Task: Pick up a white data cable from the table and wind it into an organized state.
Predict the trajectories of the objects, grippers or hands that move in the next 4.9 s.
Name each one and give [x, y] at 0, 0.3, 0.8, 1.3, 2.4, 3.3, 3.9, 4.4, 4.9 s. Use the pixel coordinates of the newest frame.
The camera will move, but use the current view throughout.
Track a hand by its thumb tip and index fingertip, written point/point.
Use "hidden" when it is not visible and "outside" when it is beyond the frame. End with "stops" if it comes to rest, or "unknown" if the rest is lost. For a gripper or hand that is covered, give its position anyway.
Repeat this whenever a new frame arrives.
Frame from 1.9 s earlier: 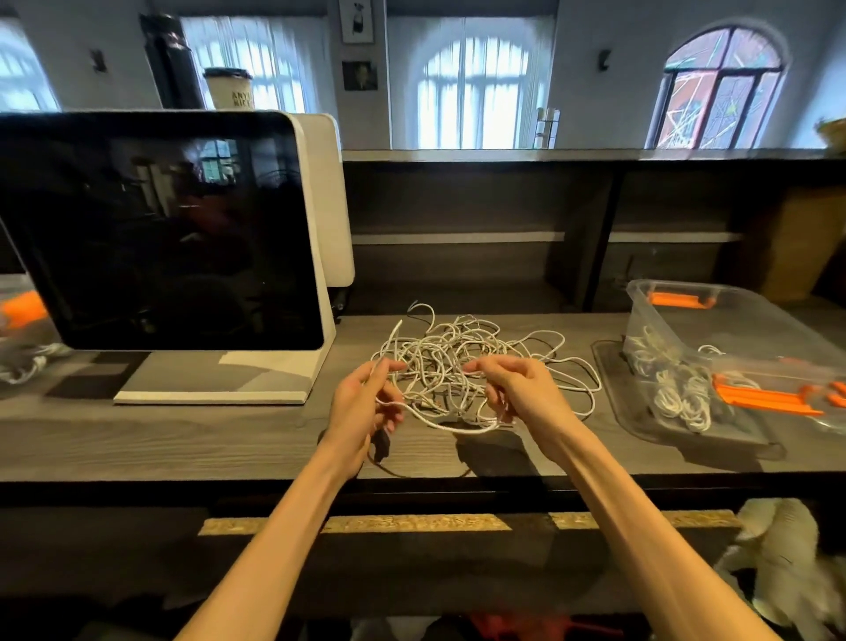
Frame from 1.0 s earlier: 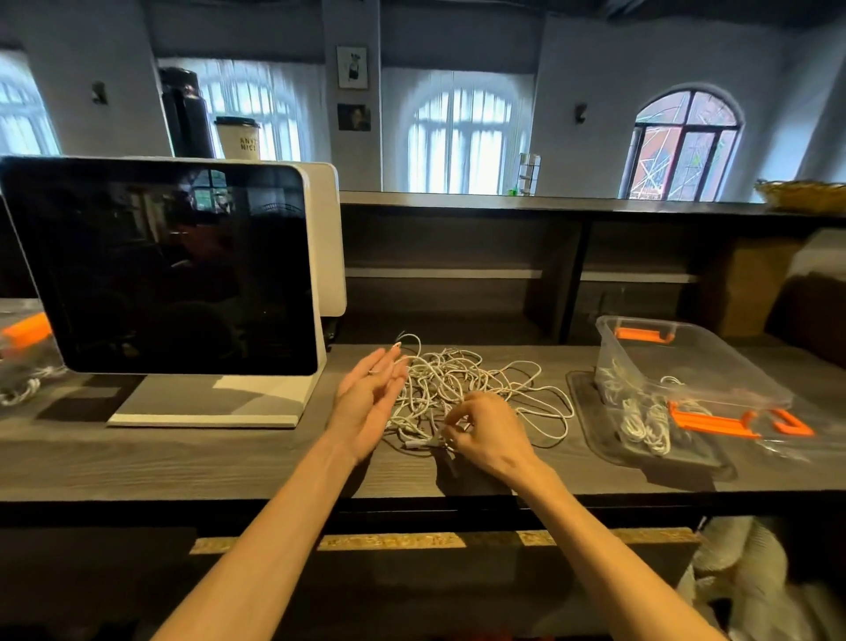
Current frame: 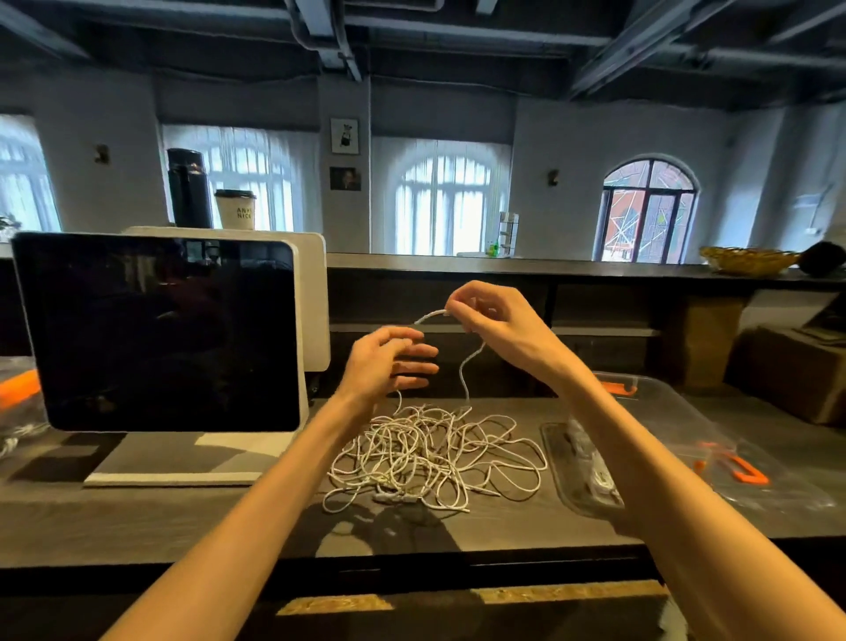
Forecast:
white data cable: [456, 324] [461, 353] [448, 296] [417, 316] [410, 359] [408, 379] [423, 342] [401, 364] [398, 363]
left hand: [405, 339]/[423, 340] [453, 326]/[460, 379] [403, 298]/[443, 329] [390, 278]/[438, 299] [406, 301]/[439, 317] [412, 327]/[427, 360] [427, 319]/[414, 364] [394, 314]/[417, 340] [400, 314]/[408, 357]
right hand: [448, 306]/[444, 311] [425, 324]/[426, 322] [452, 286]/[445, 315] [436, 322]/[429, 342] [407, 345]/[419, 367] [427, 352]/[426, 369] [444, 322]/[441, 340] [406, 373]/[402, 377] [417, 359]/[413, 367]

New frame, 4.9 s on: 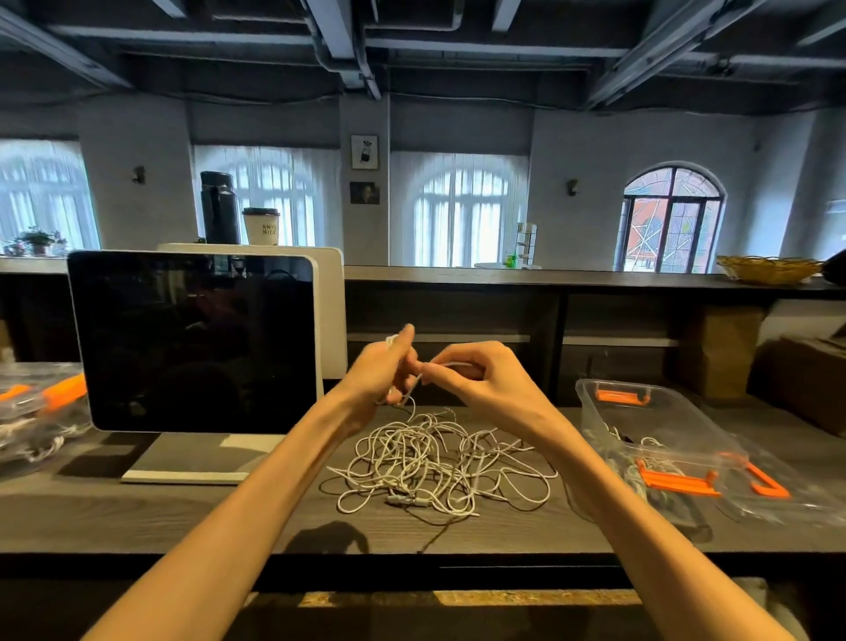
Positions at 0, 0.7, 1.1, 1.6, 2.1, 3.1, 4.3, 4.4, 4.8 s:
white data cable: [407, 370] [426, 349] [430, 385] [409, 387] [427, 397] [403, 372] [390, 379] [393, 380] [375, 363]
left hand: [410, 324]/[417, 365] [426, 332]/[426, 366] [424, 336]/[451, 354] [422, 330]/[429, 377] [456, 349]/[432, 415] [386, 308]/[404, 339] [401, 325]/[423, 360] [395, 327]/[428, 348] [373, 314]/[385, 350]
right hand: [424, 367]/[421, 374] [456, 350]/[454, 368] [437, 378]/[430, 385] [424, 413]/[423, 420] [425, 392]/[443, 386] [429, 402]/[435, 424] [469, 367]/[462, 393] [448, 374]/[442, 400] [415, 402]/[417, 427]

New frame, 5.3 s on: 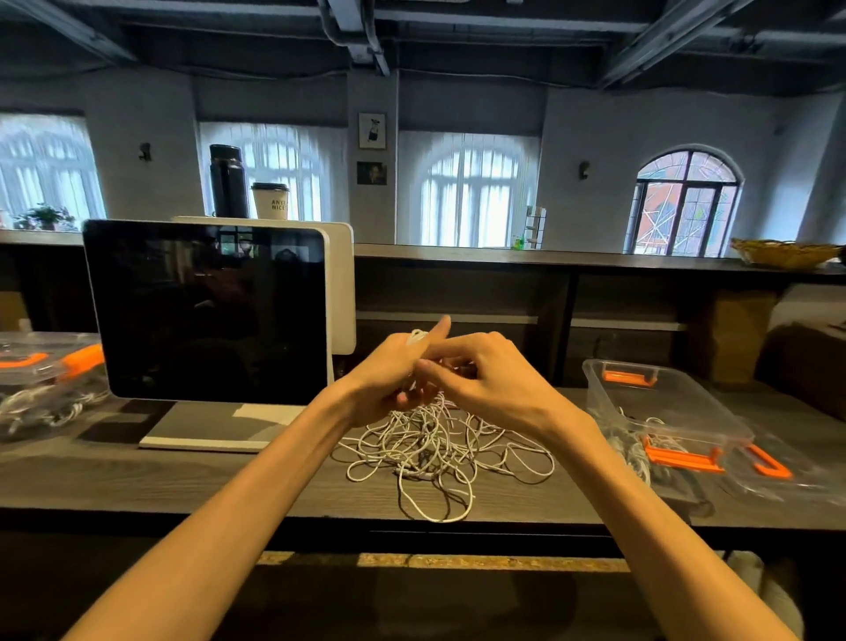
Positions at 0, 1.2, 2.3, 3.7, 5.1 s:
white data cable: [418, 357] [411, 353] [380, 329] [383, 319] [521, 413]
left hand: [452, 318]/[443, 374] [429, 326]/[437, 370] [402, 300]/[407, 330] [385, 275]/[411, 288] [563, 450]/[569, 442]
right hand: [416, 362]/[406, 366] [456, 336]/[440, 334] [439, 361]/[429, 365] [440, 328]/[437, 352] [531, 401]/[526, 391]

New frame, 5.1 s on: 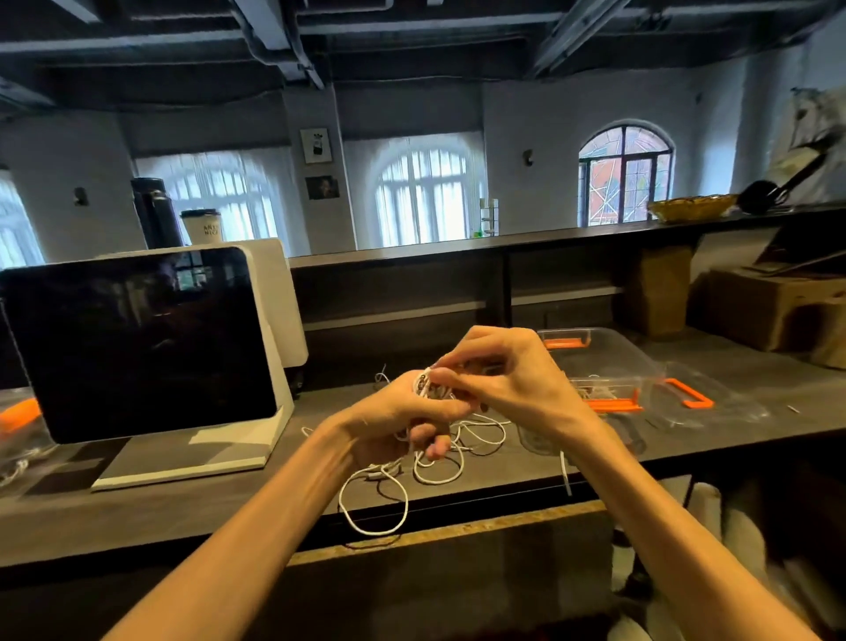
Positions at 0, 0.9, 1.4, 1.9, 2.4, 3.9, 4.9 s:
white data cable: [431, 386] [416, 425] [418, 433] [422, 448] [420, 456] [382, 419] [375, 442]
left hand: [471, 412]/[478, 405] [423, 380]/[398, 439] [443, 397]/[453, 444] [463, 436]/[443, 476] [455, 512]/[465, 506] [405, 387]/[411, 418] [396, 435]/[392, 457]
right hand: [437, 373]/[434, 366] [427, 408]/[418, 400] [472, 496]/[447, 460] [415, 506]/[418, 505] [398, 458]/[408, 445] [411, 430]/[391, 412] [365, 466]/[357, 458]

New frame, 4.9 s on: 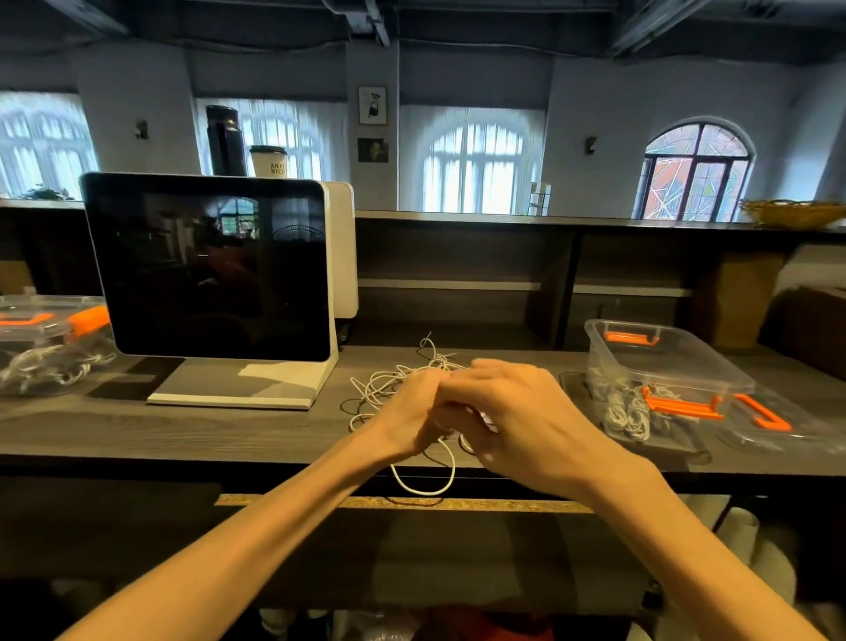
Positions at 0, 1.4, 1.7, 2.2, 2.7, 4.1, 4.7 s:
white data cable: [447, 397] [435, 359] [451, 401] [462, 355] [459, 365] [439, 357] [443, 369]
left hand: [465, 394]/[459, 415] [473, 338]/[458, 374] [460, 312]/[472, 394] [489, 355]/[500, 364] [471, 331]/[474, 379] [444, 321]/[474, 372] [457, 328]/[507, 363]
right hand: [440, 417]/[432, 408] [438, 393]/[436, 406] [452, 378]/[449, 382] [481, 353]/[476, 366] [482, 376]/[487, 370] [455, 345]/[460, 364] [460, 352]/[483, 338]

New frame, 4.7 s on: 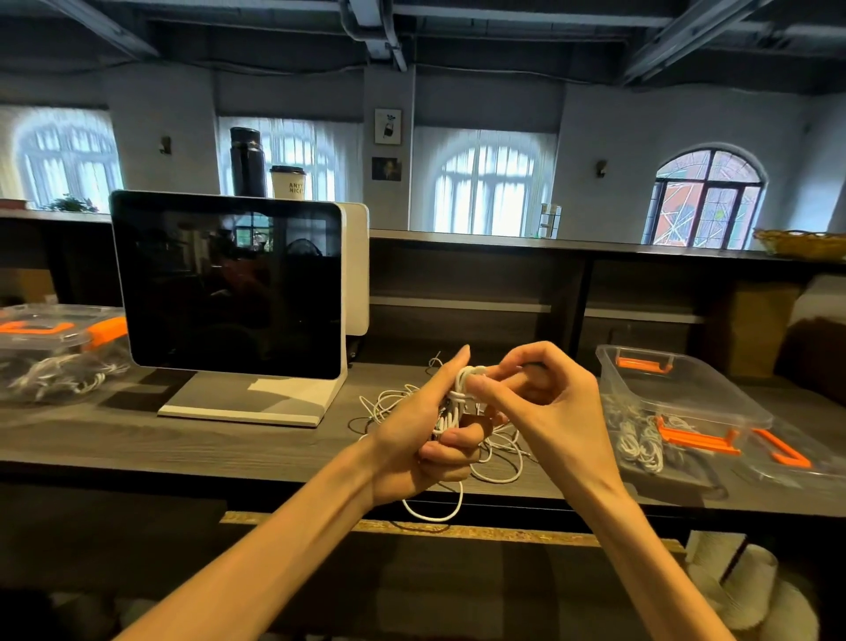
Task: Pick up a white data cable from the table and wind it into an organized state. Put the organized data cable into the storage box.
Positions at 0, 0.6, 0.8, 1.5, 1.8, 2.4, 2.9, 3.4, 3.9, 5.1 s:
white data cable: [459, 399] [472, 402] [472, 407] [450, 415] [458, 406] [540, 385] [683, 316] [690, 425] [683, 449] [683, 449]
left hand: [471, 355]/[520, 392] [484, 356]/[496, 429] [487, 365]/[492, 434] [483, 385]/[470, 440] [493, 377]/[467, 431] [544, 341]/[553, 367] [650, 299]/[638, 307] [640, 348]/[647, 350] [594, 351]/[603, 354] [423, 416]/[430, 420]
right hand: [474, 380]/[497, 366] [493, 373]/[474, 381] [487, 376]/[480, 395] [463, 374]/[462, 435] [483, 362]/[513, 417] [567, 357]/[550, 398] [672, 297]/[673, 310] [681, 411]/[687, 410] [622, 363]/[635, 370] [500, 406]/[484, 408]

